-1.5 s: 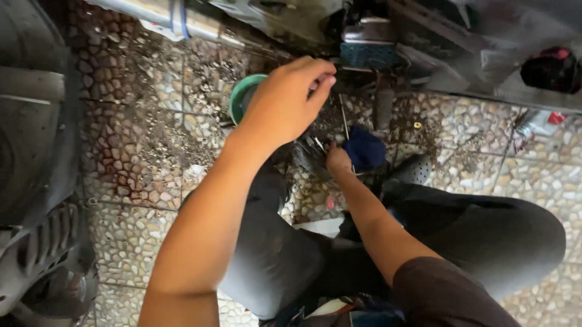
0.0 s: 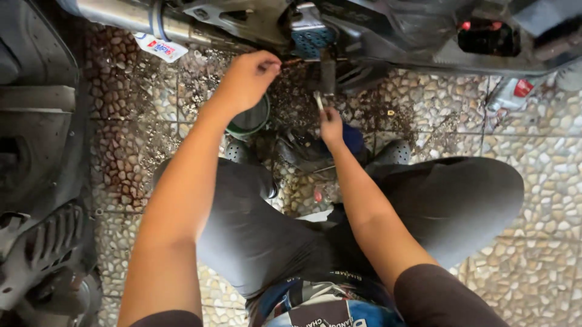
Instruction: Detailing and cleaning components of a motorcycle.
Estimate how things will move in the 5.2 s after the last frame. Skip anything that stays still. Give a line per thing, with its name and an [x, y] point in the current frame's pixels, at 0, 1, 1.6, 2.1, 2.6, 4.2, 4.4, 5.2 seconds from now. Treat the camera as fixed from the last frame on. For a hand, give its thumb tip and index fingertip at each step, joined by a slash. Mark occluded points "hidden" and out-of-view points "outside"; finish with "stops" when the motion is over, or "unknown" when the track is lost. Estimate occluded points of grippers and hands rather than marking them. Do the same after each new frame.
small silver wrench: [319, 103] [339, 80] [341, 70] hidden hidden hidden hidden hidden
left hand: [278, 68]/[278, 64] [302, 29]/[301, 23] [303, 46]/[304, 26] [304, 46]/[303, 27] [302, 48]/[300, 29] [303, 48]/[302, 29] stops
right hand: [321, 110]/[321, 113] [344, 79]/[330, 86] [341, 70]/[336, 68] [351, 59]/[351, 53] [359, 60]/[365, 53] [347, 52]/[332, 47] [356, 59]/[351, 59] [351, 51]/[334, 49]

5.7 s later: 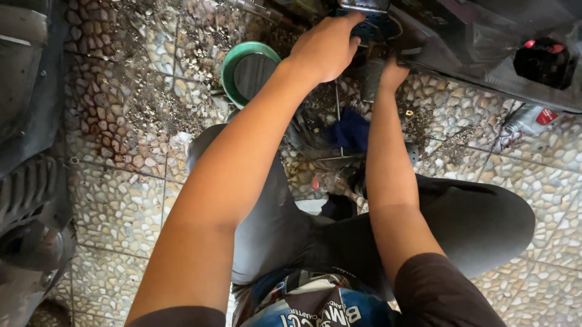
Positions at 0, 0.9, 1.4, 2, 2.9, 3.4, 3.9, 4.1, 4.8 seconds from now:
right hand: [395, 49]/[402, 43] [395, 43]/[376, 35] [397, 49]/[404, 45] [396, 42]/[378, 36] [394, 48]/[382, 40] [394, 43]/[377, 34] stops

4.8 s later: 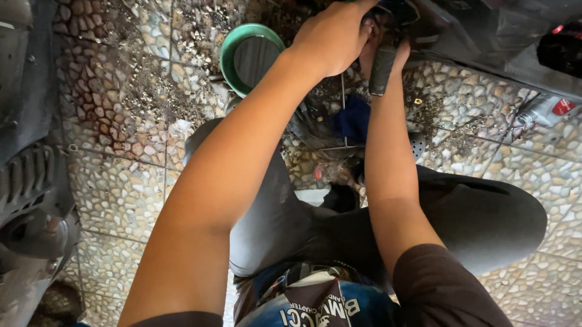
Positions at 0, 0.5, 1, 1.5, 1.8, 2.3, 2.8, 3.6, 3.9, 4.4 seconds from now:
right hand: [404, 26]/[383, 17] [406, 30]/[387, 19] [406, 35]/[404, 30] [408, 26]/[383, 18] [407, 26]/[382, 18] [410, 28]/[400, 23] [394, 28]/[394, 23] [405, 30]/[393, 27] [383, 49]/[389, 43] [380, 38]/[381, 39]

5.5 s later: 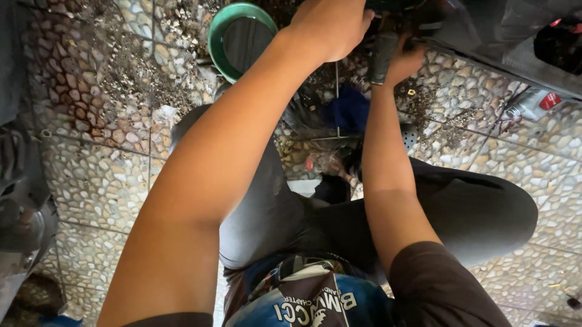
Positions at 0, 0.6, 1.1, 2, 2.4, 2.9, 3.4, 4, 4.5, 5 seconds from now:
right hand: [408, 29]/[408, 34] [393, 31]/[396, 38] [405, 20]/[391, 18] [396, 13]/[398, 13] [396, 14]/[396, 15] [396, 21]/[394, 16] [398, 20]/[394, 17] [408, 8]/outside [400, 16]/[399, 16] [391, 28]/[383, 25]

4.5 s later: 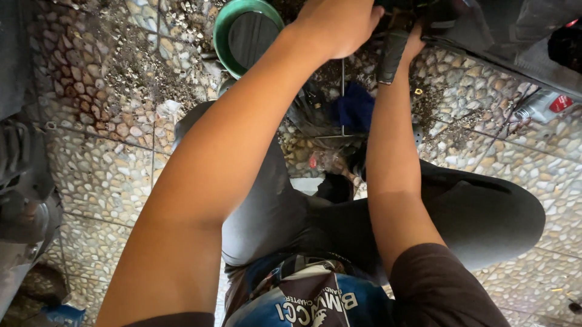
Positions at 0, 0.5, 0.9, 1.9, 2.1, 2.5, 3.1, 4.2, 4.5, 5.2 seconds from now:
right hand: [409, 13]/[407, 13] [398, 25]/[390, 22] [401, 24]/[389, 4] [415, 14]/outside [410, 14]/outside [404, 19]/[406, 22] [415, 12]/outside [414, 18]/[394, 3] [414, 14]/outside [398, 20]/[405, 18]

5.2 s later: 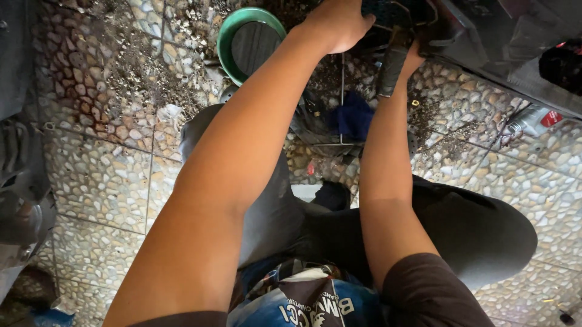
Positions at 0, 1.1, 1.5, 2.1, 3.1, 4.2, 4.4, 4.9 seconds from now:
left hand: [370, 18]/outside [371, 19]/[361, 5] [371, 16]/[359, 5] [371, 16]/[359, 7] [375, 16]/[361, 9] [370, 18]/[361, 0] [370, 20]/[361, 4] [372, 19]/[364, 6]
right hand: [401, 29]/[407, 27] [403, 31]/[407, 29] [412, 29]/[397, 25] [418, 32]/[402, 30] [411, 25]/[401, 19] [413, 27]/[405, 27] [406, 29]/[407, 33] [418, 26]/[390, 17]

